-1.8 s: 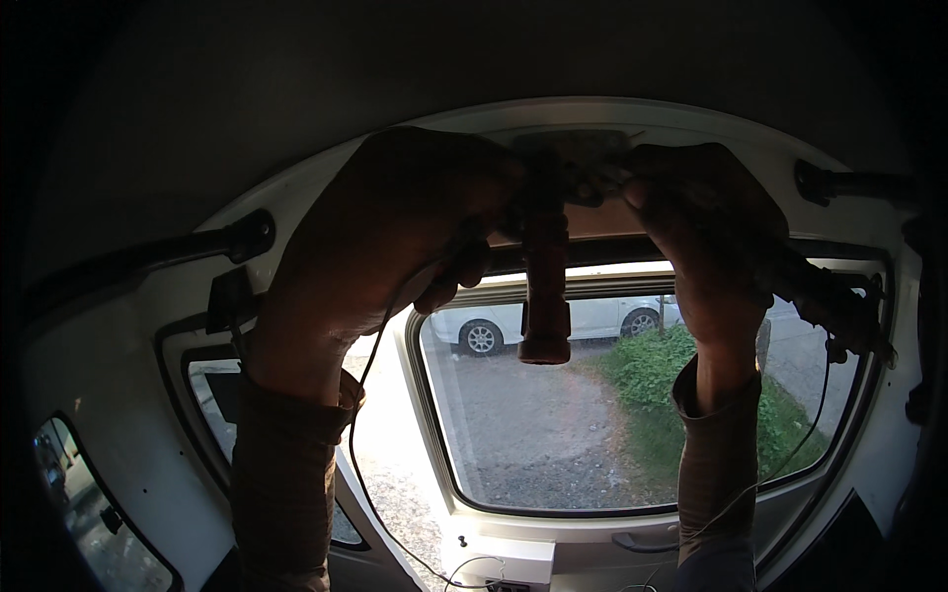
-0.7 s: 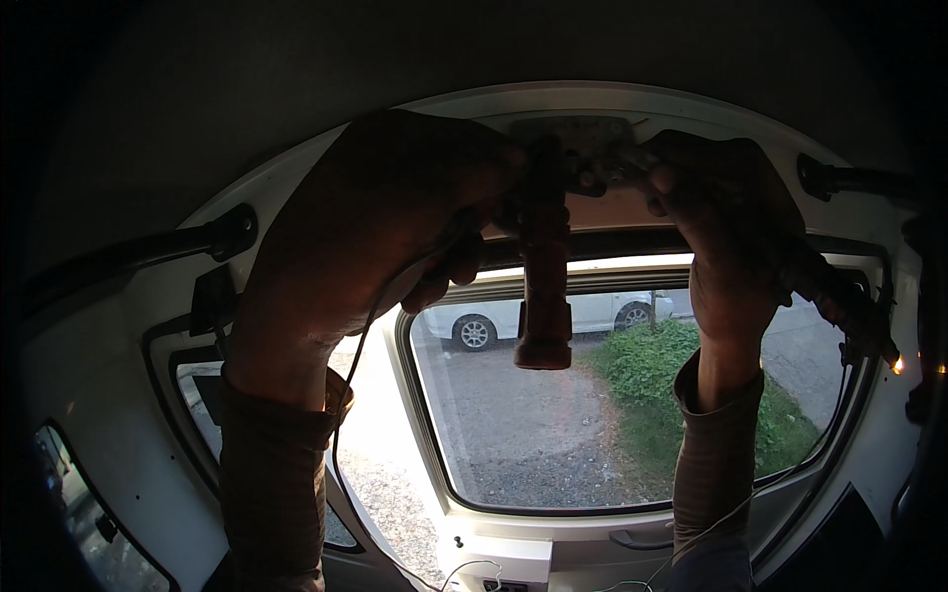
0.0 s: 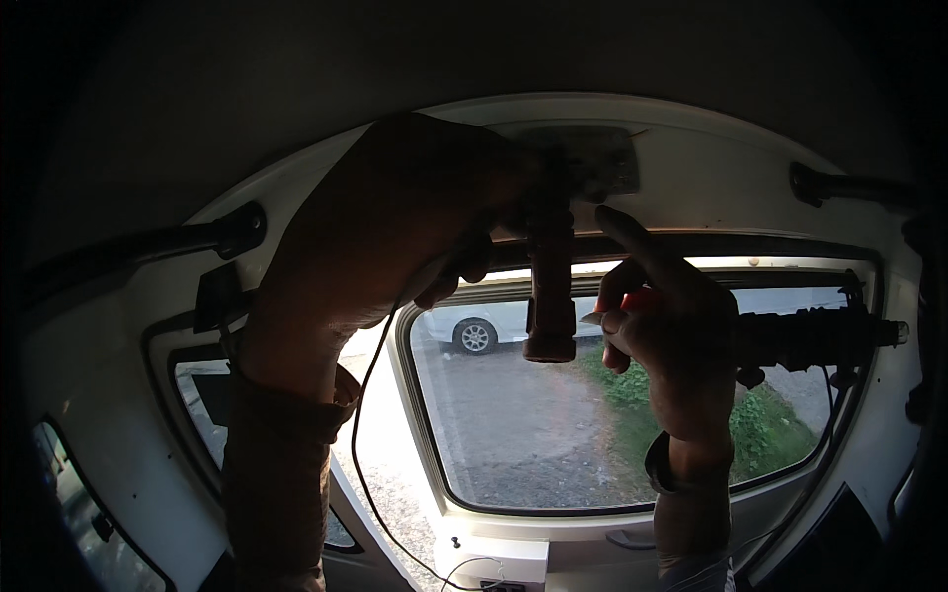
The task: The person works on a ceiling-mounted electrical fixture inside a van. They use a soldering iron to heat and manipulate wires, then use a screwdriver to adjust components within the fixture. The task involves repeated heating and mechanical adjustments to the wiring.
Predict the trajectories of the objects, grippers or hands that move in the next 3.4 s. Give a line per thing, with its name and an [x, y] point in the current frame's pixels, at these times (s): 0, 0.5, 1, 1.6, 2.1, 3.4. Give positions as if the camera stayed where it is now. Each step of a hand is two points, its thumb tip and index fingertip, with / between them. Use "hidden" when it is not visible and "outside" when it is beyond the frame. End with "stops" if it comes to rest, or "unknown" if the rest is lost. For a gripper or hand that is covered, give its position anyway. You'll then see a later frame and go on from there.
dark soldering-iron-like probe with bulb and wire: [755, 339] [725, 355] [734, 367] [784, 291] [749, 346] [759, 376]
left hand: [538, 174]/[547, 196] [532, 179]/[534, 184] [536, 168]/[534, 194] [545, 158]/[538, 196] [542, 170]/[534, 192] [522, 191]/[567, 171]
right hand: [617, 326]/[612, 216] [576, 330]/[612, 204] [596, 317]/[625, 209] [668, 191]/[668, 167] [612, 287]/[620, 205] [682, 265]/[716, 213]

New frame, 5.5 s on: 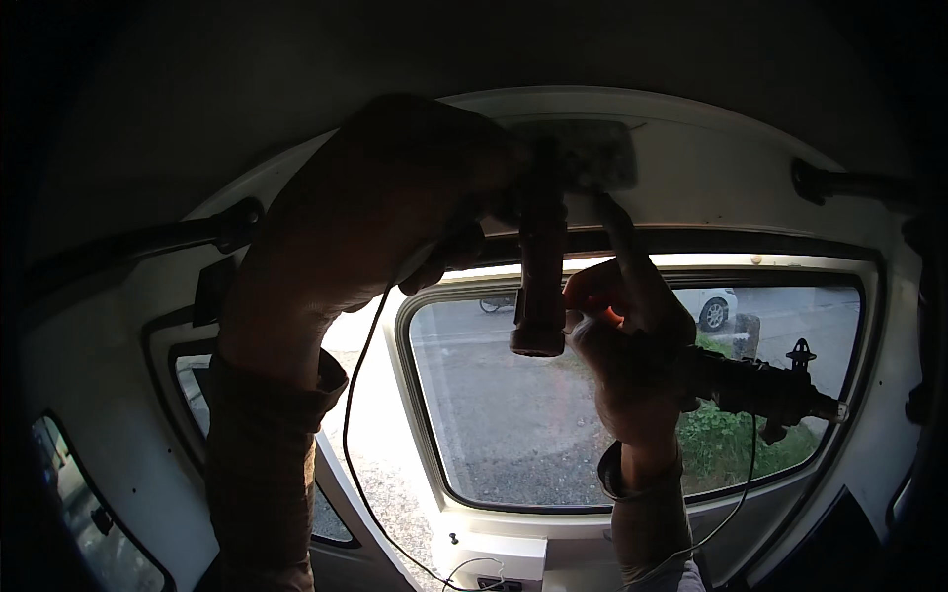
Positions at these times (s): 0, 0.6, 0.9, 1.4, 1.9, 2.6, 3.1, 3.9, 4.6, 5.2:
dark soldering-iron-like probe with bulb and wire: [708, 376] [675, 382] [737, 383] [757, 292] [761, 322] [677, 377] [762, 286] [764, 286] [769, 283] [773, 279]
left hand: [509, 160]/[533, 152] [503, 123]/[521, 179] [521, 146]/[528, 168] [501, 160]/[532, 152] [516, 176]/[556, 160] [495, 169]/[515, 178] [508, 159]/[526, 173] [509, 160]/[526, 185] [516, 164]/[538, 165] [520, 144]/[531, 164]
right hand: [570, 314]/[612, 205] [573, 299]/[603, 192] [642, 255]/[694, 182] [645, 183]/[663, 154] [644, 225]/[668, 185] [537, 327]/[558, 210] [665, 180]/[668, 153] [662, 184]/[668, 157] [666, 186]/[677, 157] [667, 186]/[677, 155]

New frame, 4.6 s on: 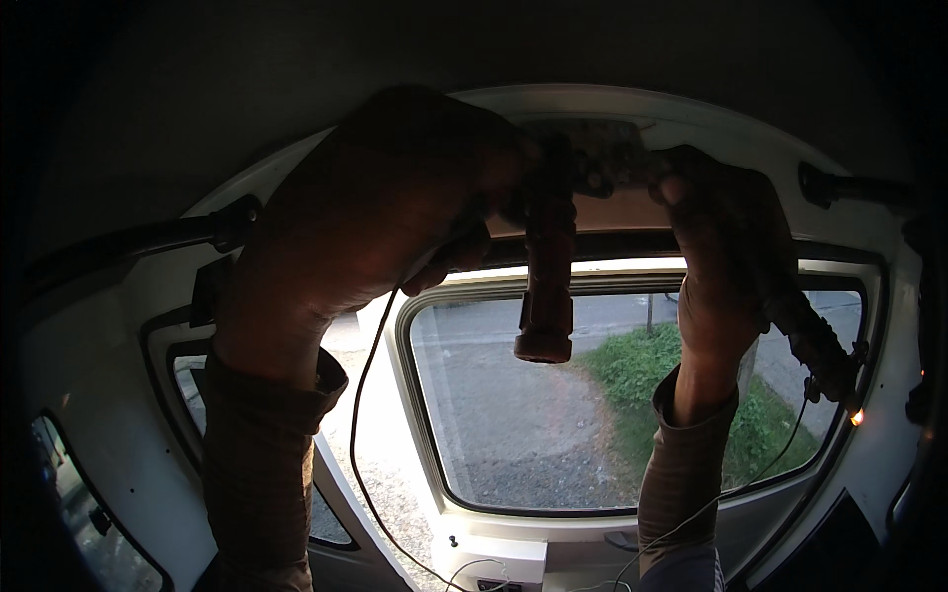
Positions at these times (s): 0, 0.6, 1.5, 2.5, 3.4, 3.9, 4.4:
dark soldering-iron-like probe with bulb and wire: [775, 292] [779, 287] [734, 419] [474, 539] hidden hidden hidden
left hand: [518, 169]/[540, 170] [522, 148]/[533, 169] [419, 513]/[433, 491] [496, 560]/[507, 546] outside outside outside
right hand: [671, 192]/[682, 162] [672, 192]/[682, 160] [651, 390]/[654, 367] [529, 566]/[519, 542] [617, 173]/[629, 175] [608, 177]/[615, 175] [610, 166]/[624, 172]

